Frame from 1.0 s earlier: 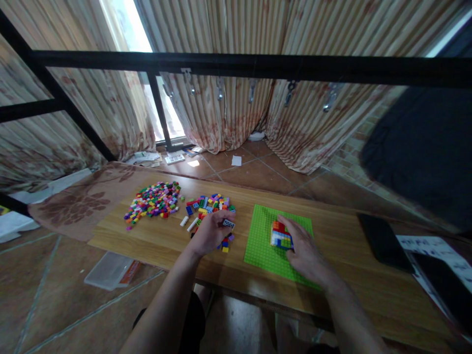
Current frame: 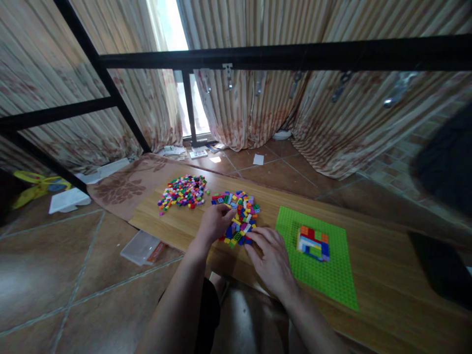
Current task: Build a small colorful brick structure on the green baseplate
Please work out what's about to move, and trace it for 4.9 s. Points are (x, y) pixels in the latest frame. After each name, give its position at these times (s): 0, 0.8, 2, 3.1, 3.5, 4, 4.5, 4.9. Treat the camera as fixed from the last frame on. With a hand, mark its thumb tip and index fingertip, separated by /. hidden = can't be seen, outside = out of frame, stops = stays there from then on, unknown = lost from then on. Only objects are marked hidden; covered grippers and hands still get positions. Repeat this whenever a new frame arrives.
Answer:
small lime green brick: hidden (249, 228) (348, 238) (319, 233) stops
left hand: (236, 211)/(234, 218) (233, 216)/(234, 216) (295, 248)/(299, 240) (298, 249)/(303, 226) (297, 248)/(303, 226) (295, 245)/(302, 230) (300, 236)/(300, 228) (294, 232)/(293, 224)
right hand: (248, 245)/(244, 235) (247, 232)/(245, 224) (349, 235)/(345, 234) (312, 238)/(330, 229) (311, 240)/(325, 229) (310, 238)/(322, 228) (324, 237)/(319, 228) (345, 238)/(337, 235)

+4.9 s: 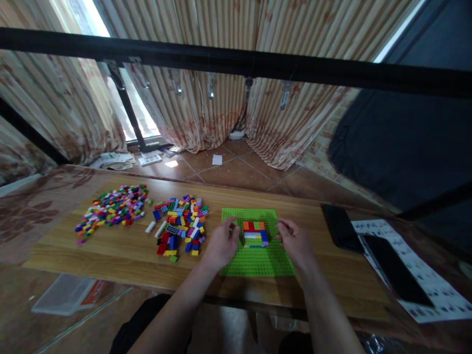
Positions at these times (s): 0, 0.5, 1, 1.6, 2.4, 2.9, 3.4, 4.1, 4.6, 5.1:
blue rectangular brick: (156, 215) (156, 215) (156, 215) (156, 215) (156, 215) (155, 217) (153, 207) (244, 225) (264, 219) (250, 222)
left hand: (237, 229)/(238, 220) (245, 233)/(244, 224) (247, 235)/(245, 226) (239, 227)/(245, 223) (189, 219)/(193, 210) (152, 222)/(156, 212) (157, 211)/(154, 203) (242, 219)/(243, 229) (236, 218)/(240, 216) (240, 223)/(245, 218)
right hand: (277, 223)/(274, 221) (265, 239)/(265, 232) (263, 240)/(261, 238) (266, 226)/(267, 215) (242, 238)/(245, 222) (237, 234)/(246, 222) (250, 224)/(256, 215) (248, 231)/(250, 218) (267, 222)/(264, 218) (254, 223)/(250, 221)

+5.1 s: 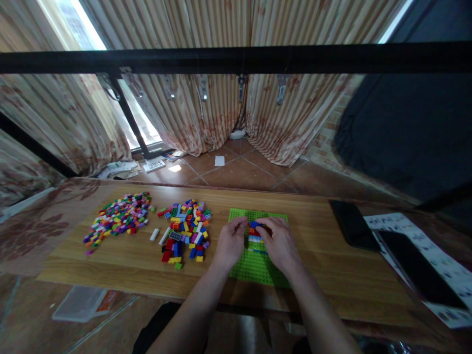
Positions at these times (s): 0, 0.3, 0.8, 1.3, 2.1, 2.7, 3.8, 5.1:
left hand: (244, 225)/(249, 220) (245, 226)/(250, 220) (246, 226)/(251, 219) (249, 222)/(255, 221) (250, 223)/(250, 216) (251, 222)/(251, 214) (243, 218)/(246, 213) (169, 222)/(176, 210)
right hand: (258, 226)/(254, 223) (257, 227)/(253, 223) (257, 228)/(252, 225) (257, 227)/(251, 224) (257, 227)/(250, 225) (267, 223)/(261, 219) (265, 220)/(259, 220) (269, 222)/(268, 222)

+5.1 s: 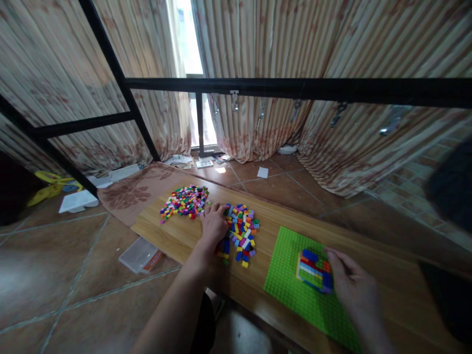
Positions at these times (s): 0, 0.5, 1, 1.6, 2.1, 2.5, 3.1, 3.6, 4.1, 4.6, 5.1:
teal green rectangular brick: hidden (223, 208) (299, 249) (316, 254) (308, 257) (309, 259) (311, 258) (310, 258) stops
left hand: (222, 217)/(228, 207) (222, 207)/(224, 206) (297, 245)/(299, 250) (299, 242)/(300, 247) (298, 251)/(301, 250) (300, 251)/(302, 249) (303, 253)/(303, 250) (304, 253)/(307, 253) stops
right hand: (330, 254)/(324, 253) (336, 253)/(327, 251) (320, 257)/(317, 248) (325, 261)/(319, 255) (313, 264)/(309, 255) (334, 259)/(324, 255) (321, 258)/(317, 254) stops

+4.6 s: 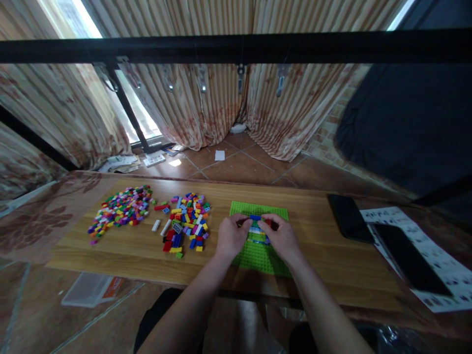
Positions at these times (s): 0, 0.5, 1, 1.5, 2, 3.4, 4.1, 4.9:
gray rectangular brick: (177, 228) (177, 228) (177, 228) (177, 228) hidden (252, 229) (262, 225) (270, 221)
left hand: (249, 221)/(252, 222) (250, 222)/(252, 221) (242, 215)/(246, 224) (227, 214)/(233, 224) (186, 212)/(191, 211) (253, 236)/(252, 218) (262, 221)/(263, 214) (242, 215)/(244, 211)
right hand: (259, 222)/(260, 219) (258, 222)/(259, 219) (277, 213)/(269, 210) (238, 245)/(246, 218) (240, 238)/(251, 212) (251, 237)/(252, 222) (265, 232)/(259, 219) (270, 226)/(269, 215)

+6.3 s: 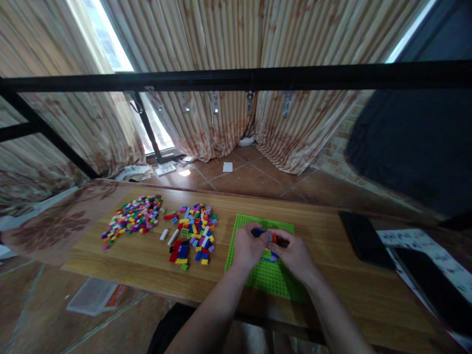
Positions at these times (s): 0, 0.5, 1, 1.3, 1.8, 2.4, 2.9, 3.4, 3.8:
left hand: (265, 235)/(263, 228) (268, 238)/(262, 229) (263, 242)/(260, 227) (250, 237)/(247, 222) (231, 235)/(219, 221) (234, 245)/(223, 228) (231, 242)/(219, 226) (219, 240)/(216, 227) (177, 253)/(190, 244)
right hand: (267, 243)/(265, 232) (267, 244)/(268, 232) (268, 244)/(270, 234) (268, 243)/(271, 232) (271, 239)/(274, 230) (272, 239)/(275, 231) (271, 239)/(274, 232) (271, 239)/(274, 232) (284, 227)/(277, 226)

